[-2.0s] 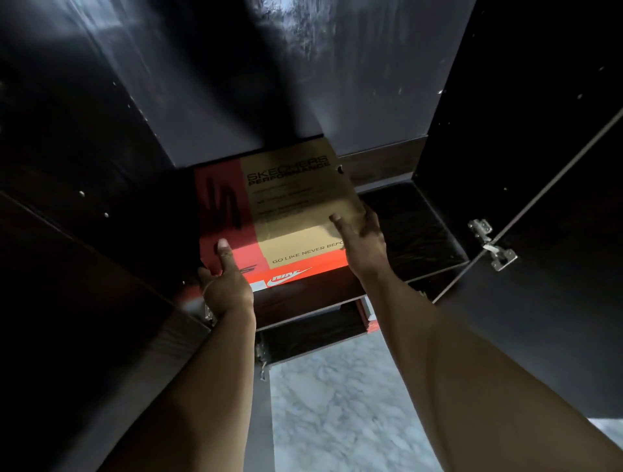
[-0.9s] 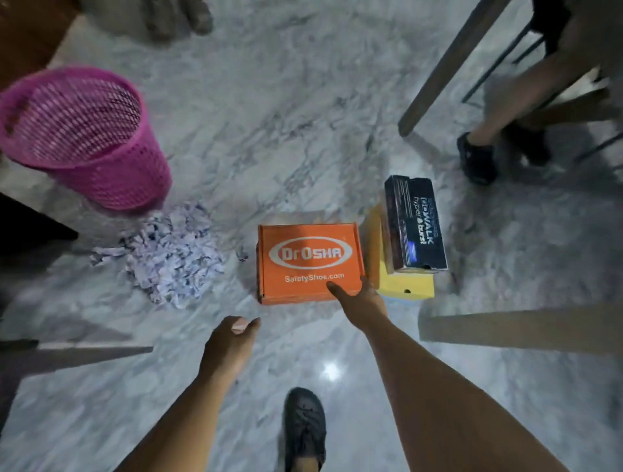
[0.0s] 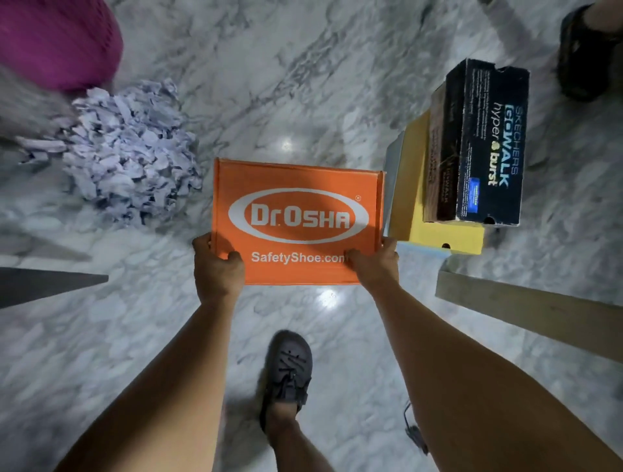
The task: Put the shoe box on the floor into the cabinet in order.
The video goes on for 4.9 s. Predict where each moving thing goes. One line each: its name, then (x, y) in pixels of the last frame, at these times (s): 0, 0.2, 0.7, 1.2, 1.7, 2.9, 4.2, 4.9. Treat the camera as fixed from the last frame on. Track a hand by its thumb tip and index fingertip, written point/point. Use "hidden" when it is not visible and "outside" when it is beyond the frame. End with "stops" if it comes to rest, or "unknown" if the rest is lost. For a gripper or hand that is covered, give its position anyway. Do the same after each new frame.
orange Dr. Osha shoe box: (297, 222) (270, 261) hidden hidden hidden hidden hidden hidden
black Skechers GoWalk shoe box: (482, 143) (482, 143) (482, 143) (482, 143) (482, 143) (482, 143) (468, 165) outside
left hand: (230, 251)/(218, 241) (186, 307)/(167, 296) unknown
right hand: (347, 248)/(377, 239) (344, 297)/(371, 274) unknown

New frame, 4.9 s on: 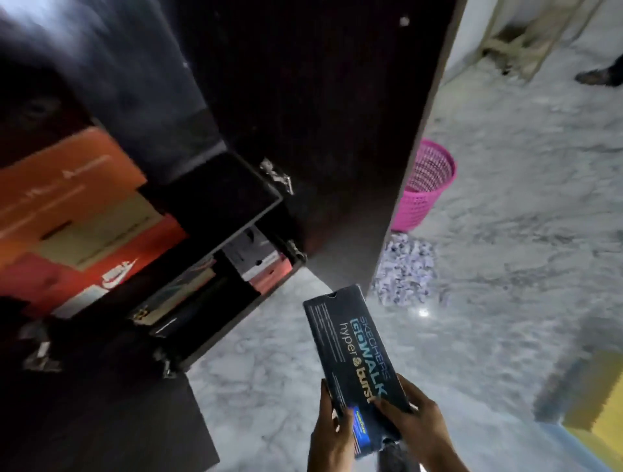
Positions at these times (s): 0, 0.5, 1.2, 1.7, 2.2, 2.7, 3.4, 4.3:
black Skechers GoWalk shoe box: (356, 365) (229, 215) (191, 173) (194, 172) (228, 204) stops
yellow Lace Lynelle shoe box: (602, 409) (602, 409) (602, 409) (602, 409) (602, 409) (602, 409) (600, 406) (483, 375)
left hand: (353, 404)/(326, 375) (245, 252)/(225, 241) (206, 202)/(185, 197) (210, 199)/(195, 198) (349, 320)/(340, 337) (558, 387)/(523, 367) (613, 418)/(607, 406) (480, 406)/(480, 385)
right hand: (374, 408)/(386, 378) (262, 241)/(263, 225) (228, 193)/(231, 173) (227, 188)/(239, 167) (376, 329)/(394, 335) outside outside (530, 426)/(554, 413)

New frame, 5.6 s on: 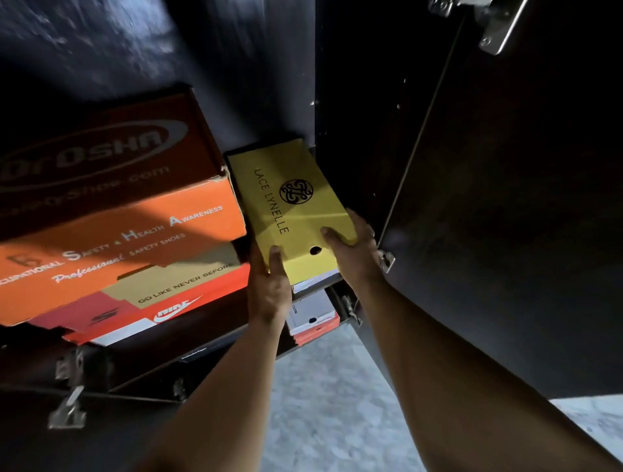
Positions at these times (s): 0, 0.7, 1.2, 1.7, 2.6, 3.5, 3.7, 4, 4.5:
yellow Lace Lynelle shoe box: (290, 204) (268, 265) stops
light blue Veranevada shoe box: outside outside outside outside outside (381, 458) (357, 273) (312, 174) (284, 139)
left hand: (275, 245)/(265, 234) (264, 280)/(270, 291) outside outside outside outside (314, 419)/(298, 316) (309, 237)/(265, 195) (266, 198)/(242, 195)
right hand: (329, 234)/(344, 215) (366, 255)/(384, 253) outside outside outside outside (475, 359)/(471, 295) (380, 200)/(394, 170) (340, 171)/(367, 152)

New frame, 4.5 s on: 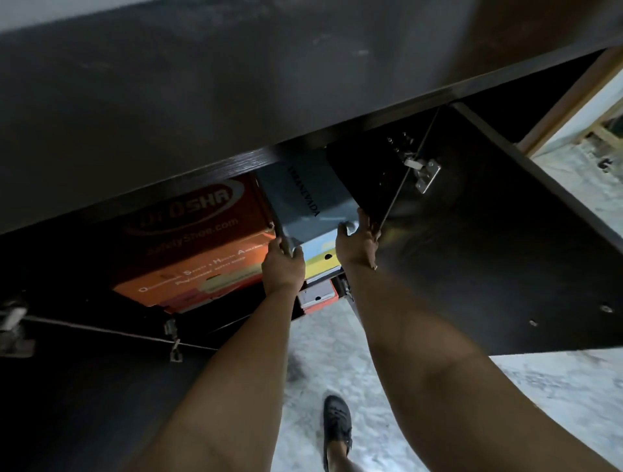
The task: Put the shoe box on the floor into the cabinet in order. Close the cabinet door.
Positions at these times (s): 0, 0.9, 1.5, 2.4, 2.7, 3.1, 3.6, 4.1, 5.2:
light blue Veranevada shoe box: (307, 198) (246, 274) (246, 274) (246, 274) (246, 274) (246, 274) (246, 274) (246, 274) hidden
dark brown cabinet door: (88, 399) (88, 399) (151, 426) (176, 305) (164, 310) (173, 315) stops
dark brown cabinet door: (496, 248) (496, 248) (496, 248) (496, 248) (496, 248) (449, 283) (392, 292) (322, 279) (320, 201)
left hand: (298, 247)/(283, 240) outside/(17, 180) outside/(0, 181) outside/(5, 181) (30, 234)/(54, 166) (146, 205)/(163, 137) (129, 195)/(159, 139) (126, 191)/(159, 137) (411, 338)/(427, 306)
right hand: (341, 226)/(359, 210) outside outside (180, 266)/(189, 244) (193, 257)/(195, 245) (544, 246)/outside (466, 321)/(446, 349) (296, 284)/(306, 247) (455, 351)/(471, 333)

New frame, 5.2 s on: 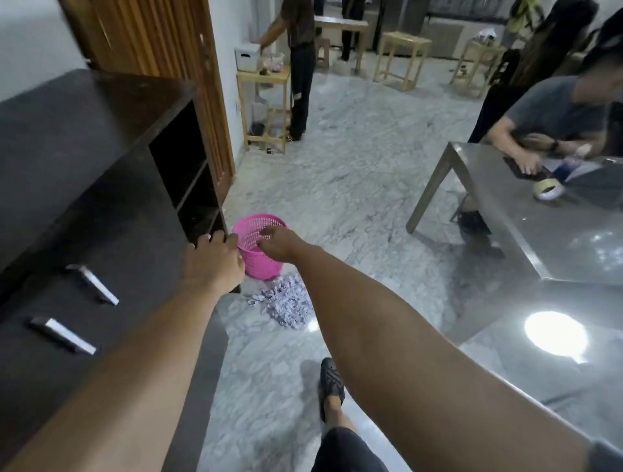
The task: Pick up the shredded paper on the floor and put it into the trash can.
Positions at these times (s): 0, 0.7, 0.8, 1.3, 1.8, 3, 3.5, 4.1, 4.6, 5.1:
shredded white paper: (287, 300) (287, 300) (287, 300) (290, 301) (294, 289) (286, 286) (286, 286) (290, 297) (277, 240) (294, 304)
left hand: (238, 258)/(231, 242) (284, 290)/(280, 283) (282, 294)/(277, 285) (285, 299)/(284, 288) (291, 283)/(286, 282) (272, 244)/(272, 246) (269, 303)/(260, 285) (279, 297)/(281, 296) (262, 231)/(267, 230) (256, 237)/(256, 232)
right hand: (261, 246)/(263, 238) (308, 280)/(310, 277) (299, 287)/(301, 283) (297, 291)/(296, 285) (302, 276)/(304, 274) (287, 228)/(285, 226) (282, 293)/(287, 279) (294, 289)/(292, 288) (281, 232)/(283, 233) (275, 231)/(273, 223)

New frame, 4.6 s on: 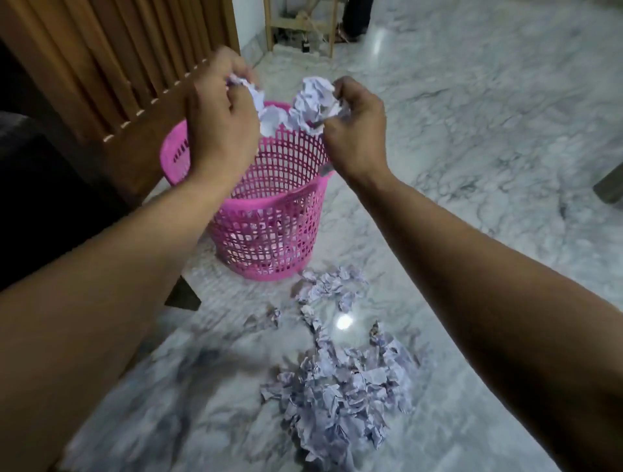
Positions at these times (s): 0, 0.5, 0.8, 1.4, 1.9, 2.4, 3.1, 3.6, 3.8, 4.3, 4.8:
shredded white paper: (292, 107) (342, 387) (342, 387) (324, 293) (341, 273) (264, 68) (341, 402) (339, 390) (341, 378) (311, 180) (362, 398)
left hand: (234, 95)/(255, 90) (233, 150)/(239, 140) (309, 289)/(314, 288) (311, 306)/(313, 302) (303, 292)/(305, 297) (225, 52)/(228, 57) (316, 461)/(314, 350) (322, 410)/(324, 387) (327, 401)/(320, 377) (294, 208)/(282, 199) (250, 199)/(232, 184)
right hand: (318, 116)/(329, 115) (299, 136)/(295, 111) (371, 217)/(359, 207) (332, 307)/(338, 297) (354, 267)/(366, 276) (269, 72)/(282, 80) (360, 378)/(375, 325) (355, 388)/(355, 373) (370, 363)/(367, 368) (366, 143)/(363, 166) (293, 130)/(285, 138)

